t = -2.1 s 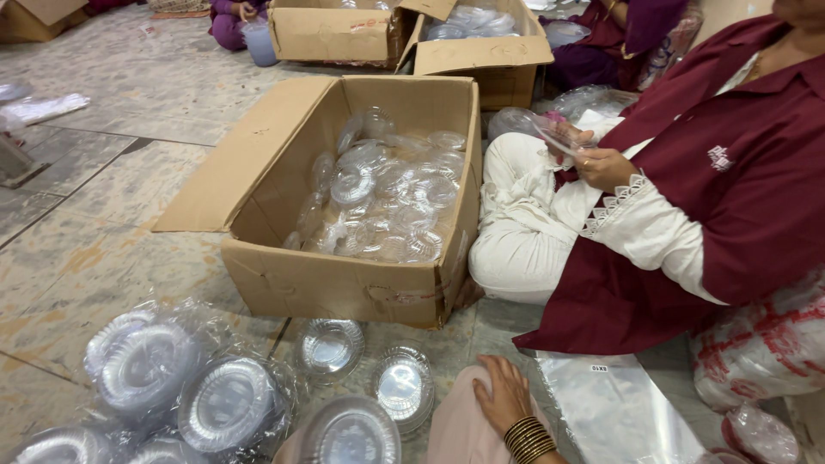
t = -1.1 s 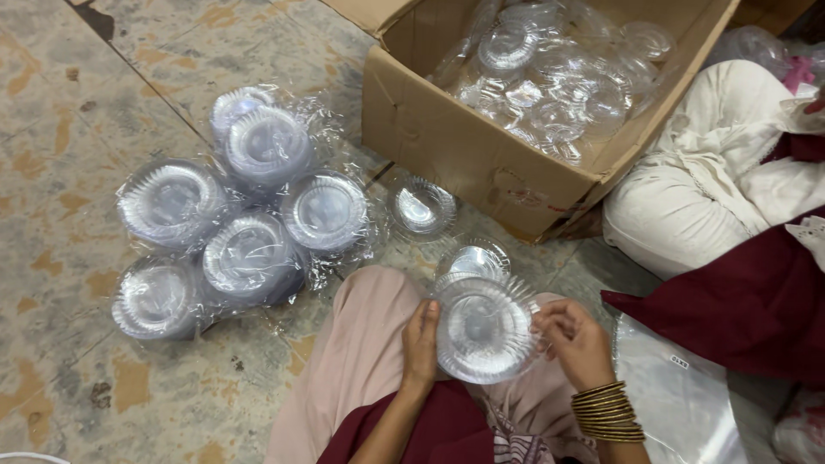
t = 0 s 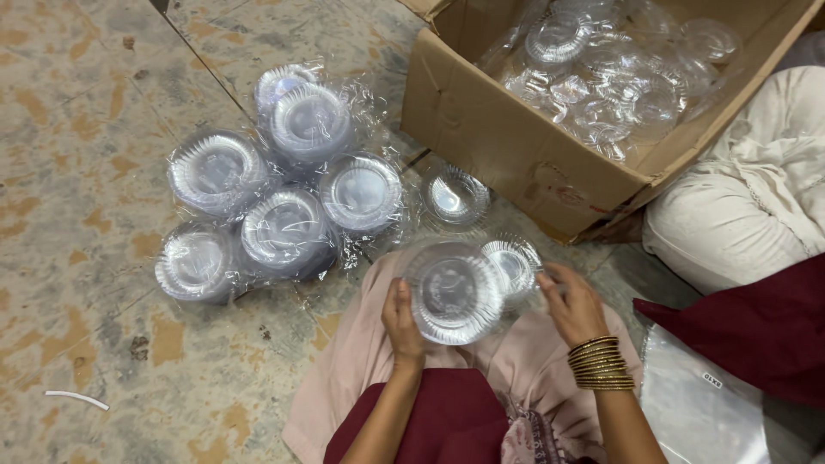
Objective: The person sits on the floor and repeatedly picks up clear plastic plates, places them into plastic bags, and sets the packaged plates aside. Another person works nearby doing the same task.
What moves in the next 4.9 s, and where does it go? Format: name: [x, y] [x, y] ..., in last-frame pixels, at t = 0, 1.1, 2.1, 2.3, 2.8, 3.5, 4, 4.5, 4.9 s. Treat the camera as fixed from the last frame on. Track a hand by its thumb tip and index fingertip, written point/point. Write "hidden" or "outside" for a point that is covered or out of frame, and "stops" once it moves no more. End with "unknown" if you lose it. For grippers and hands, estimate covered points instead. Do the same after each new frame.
clear plastic plate: hidden hidden hidden [487, 289] [614, 256] [545, 278] hidden hidden hidden
clear plastic plate: hidden hidden hidden hidden hidden hidden hidden [580, 258] [666, 292]
left hand: [401, 282]/[413, 274] [407, 281]/[413, 269] [426, 280]/[429, 283] [417, 279]/[414, 272] [407, 280]/[416, 270] [405, 279]/[422, 269] [419, 279]/[428, 281] [408, 281]/[421, 276] [402, 280]/[421, 277]
right hand: [541, 282]/[549, 267] [683, 361]/[679, 339] [512, 290]/[517, 273] [542, 283]/[543, 278] [656, 302]/[669, 283] [581, 303]/[578, 290] [511, 288]/[514, 272] [609, 296]/[617, 277] [684, 332]/[692, 321]

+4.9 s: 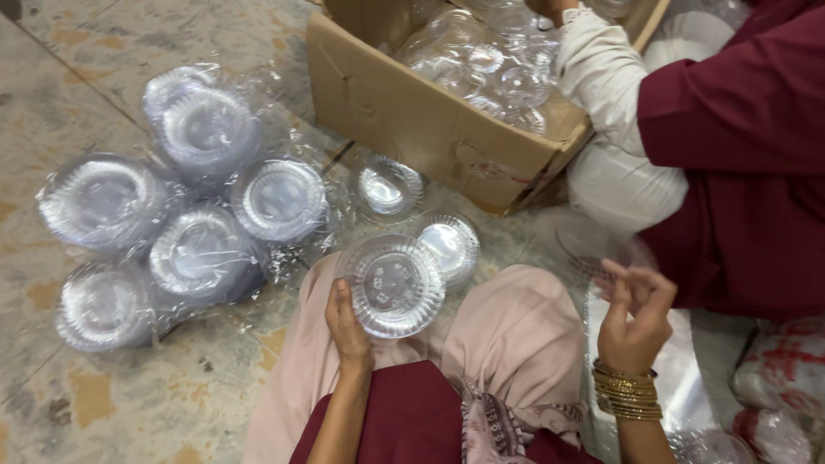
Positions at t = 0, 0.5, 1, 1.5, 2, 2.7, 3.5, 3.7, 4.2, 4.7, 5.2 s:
stack of clear plastic plates: [391, 286] [396, 281] [404, 283] [396, 281] [394, 284] [408, 284] [405, 286] [407, 284] [396, 285] [401, 283] [404, 283]
clear plastic plate: [590, 247] [504, 249] hidden hidden hidden hidden hidden hidden hidden hidden hidden
clear plastic plate: hidden hidden hidden [496, 230] [572, 275] hidden hidden hidden hidden hidden hidden
clear plastic plate: hidden hidden hidden hidden hidden hidden hidden [418, 295] [596, 262] [524, 256] hidden
left hand: [339, 281]/[361, 274] [346, 280]/[363, 269] [358, 277]/[369, 282] [346, 280]/[364, 281] [342, 282]/[363, 278] [358, 278]/[372, 280] [359, 276]/[372, 285] [358, 276]/[373, 283] [344, 283]/[367, 281] [349, 280]/[369, 278] [356, 278]/[374, 282]
right hand: [609, 282]/[615, 270] [531, 272]/[528, 260] [445, 270]/[449, 252] [535, 257]/[543, 241] [621, 295]/[616, 281] [460, 268]/[461, 252] [453, 278]/[460, 265] [458, 279]/[467, 269] [631, 289]/[639, 279] [548, 273]/[546, 262] [450, 274]/[453, 258]

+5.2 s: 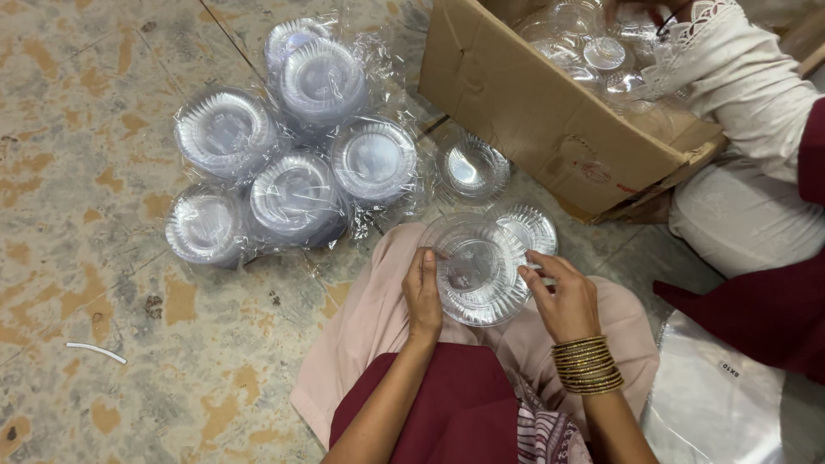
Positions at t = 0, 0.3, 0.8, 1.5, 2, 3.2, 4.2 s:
clear plastic plate: hidden hidden [518, 274] [633, 289] [536, 245] hidden hidden
clear plastic plate: hidden hidden hidden hidden hidden [661, 243] [584, 254]
right hand: [523, 271]/[529, 255] [528, 277]/[537, 254] [557, 272]/[551, 261] [670, 325]/[670, 309] [563, 259]/[583, 238] [671, 287]/[688, 263] [617, 275]/[619, 260]

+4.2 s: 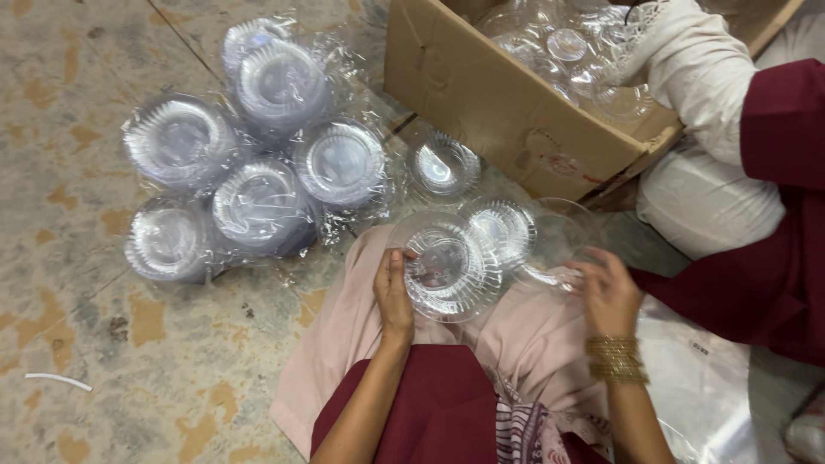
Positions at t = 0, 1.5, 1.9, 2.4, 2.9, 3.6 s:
stack of clear plastic plates: [442, 264] [433, 263] [438, 264] [447, 267] [432, 266] [425, 273]
clear plastic plate: hidden [620, 282] [531, 247] hidden hidden hidden
clear plastic plate: hidden hidden hidden [461, 275] [528, 269] [674, 326]
left hand: [394, 254]/[414, 261] [387, 255]/[412, 258] [390, 253]/[418, 256] [419, 255]/[430, 252] [411, 260]/[398, 235] [404, 258]/[392, 239]
right hand: [589, 264]/[590, 249] [666, 319]/[662, 306] [561, 271]/[559, 260] [494, 267]/[504, 265] [551, 281]/[551, 270] [677, 338]/[678, 325]

